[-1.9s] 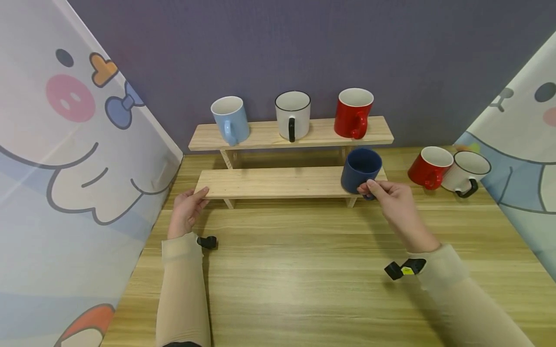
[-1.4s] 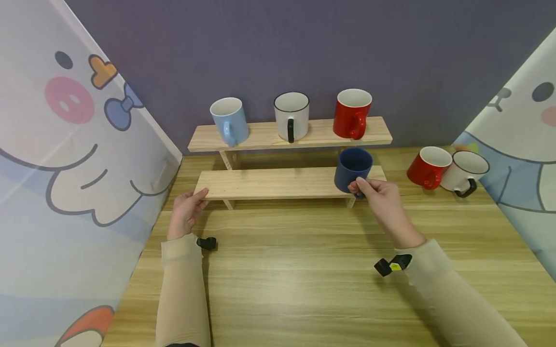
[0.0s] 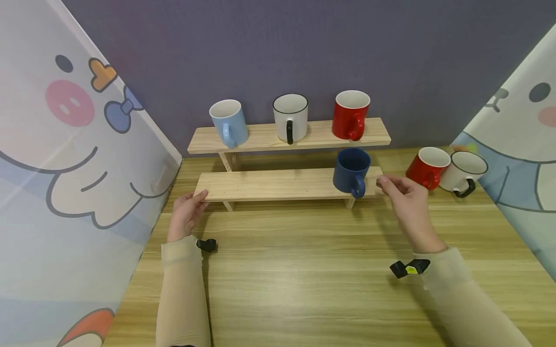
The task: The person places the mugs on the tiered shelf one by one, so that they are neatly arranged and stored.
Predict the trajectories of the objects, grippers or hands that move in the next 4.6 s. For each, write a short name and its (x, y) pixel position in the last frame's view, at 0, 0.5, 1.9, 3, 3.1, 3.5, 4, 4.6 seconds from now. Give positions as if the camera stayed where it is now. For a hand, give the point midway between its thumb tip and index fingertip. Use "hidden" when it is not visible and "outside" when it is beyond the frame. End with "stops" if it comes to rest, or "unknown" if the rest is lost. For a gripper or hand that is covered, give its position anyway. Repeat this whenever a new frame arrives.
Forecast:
small red mug: (428, 168) (428, 168) (428, 168) (426, 168) (426, 168) (423, 169) (422, 165) (415, 157)
right hand: (386, 178) (427, 173) (441, 178) (436, 175) (435, 175) (437, 176) (438, 176) (435, 172)

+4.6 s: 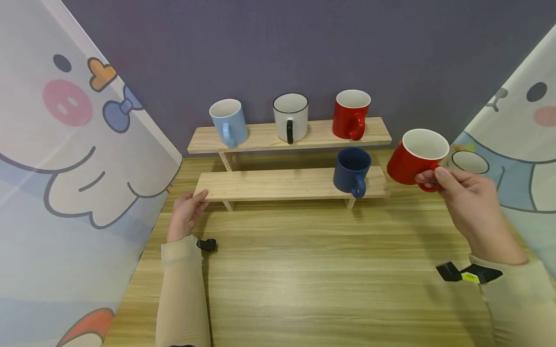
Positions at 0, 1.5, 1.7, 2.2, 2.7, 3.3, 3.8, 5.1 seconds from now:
small red mug: (417, 157) (311, 172) (302, 174) (292, 175) stops
right hand: (436, 172) (320, 186) (308, 187) (292, 186) (290, 186) (291, 187) (300, 185) (383, 172)

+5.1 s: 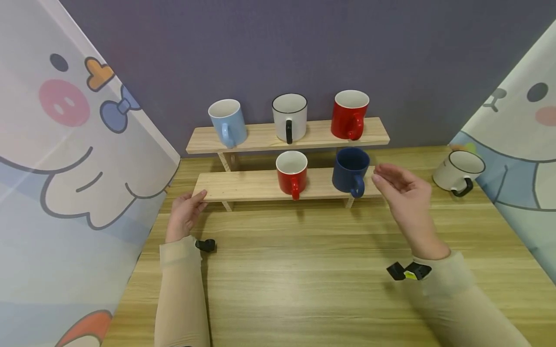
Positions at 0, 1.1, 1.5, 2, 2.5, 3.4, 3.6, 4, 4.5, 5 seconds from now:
white mug with black rim and handle: (459, 172) (459, 172) (459, 172) (459, 172) (459, 170) (457, 170) (458, 168) (455, 164) (444, 161) (426, 162)
right hand: (382, 172) (485, 173) (486, 178) (471, 180) (464, 179) (468, 176) (470, 176) (471, 173) (466, 175) (455, 180)

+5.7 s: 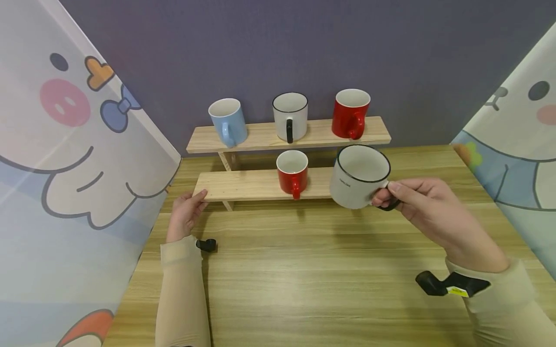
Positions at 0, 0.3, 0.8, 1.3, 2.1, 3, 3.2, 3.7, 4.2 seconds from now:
white mug with black rim and handle: (359, 177) (324, 185) (268, 197) (241, 184) (234, 174) stops
right hand: (388, 195) (348, 202) (284, 211) (242, 198) (220, 192) (222, 195) (225, 197) (244, 194) unknown

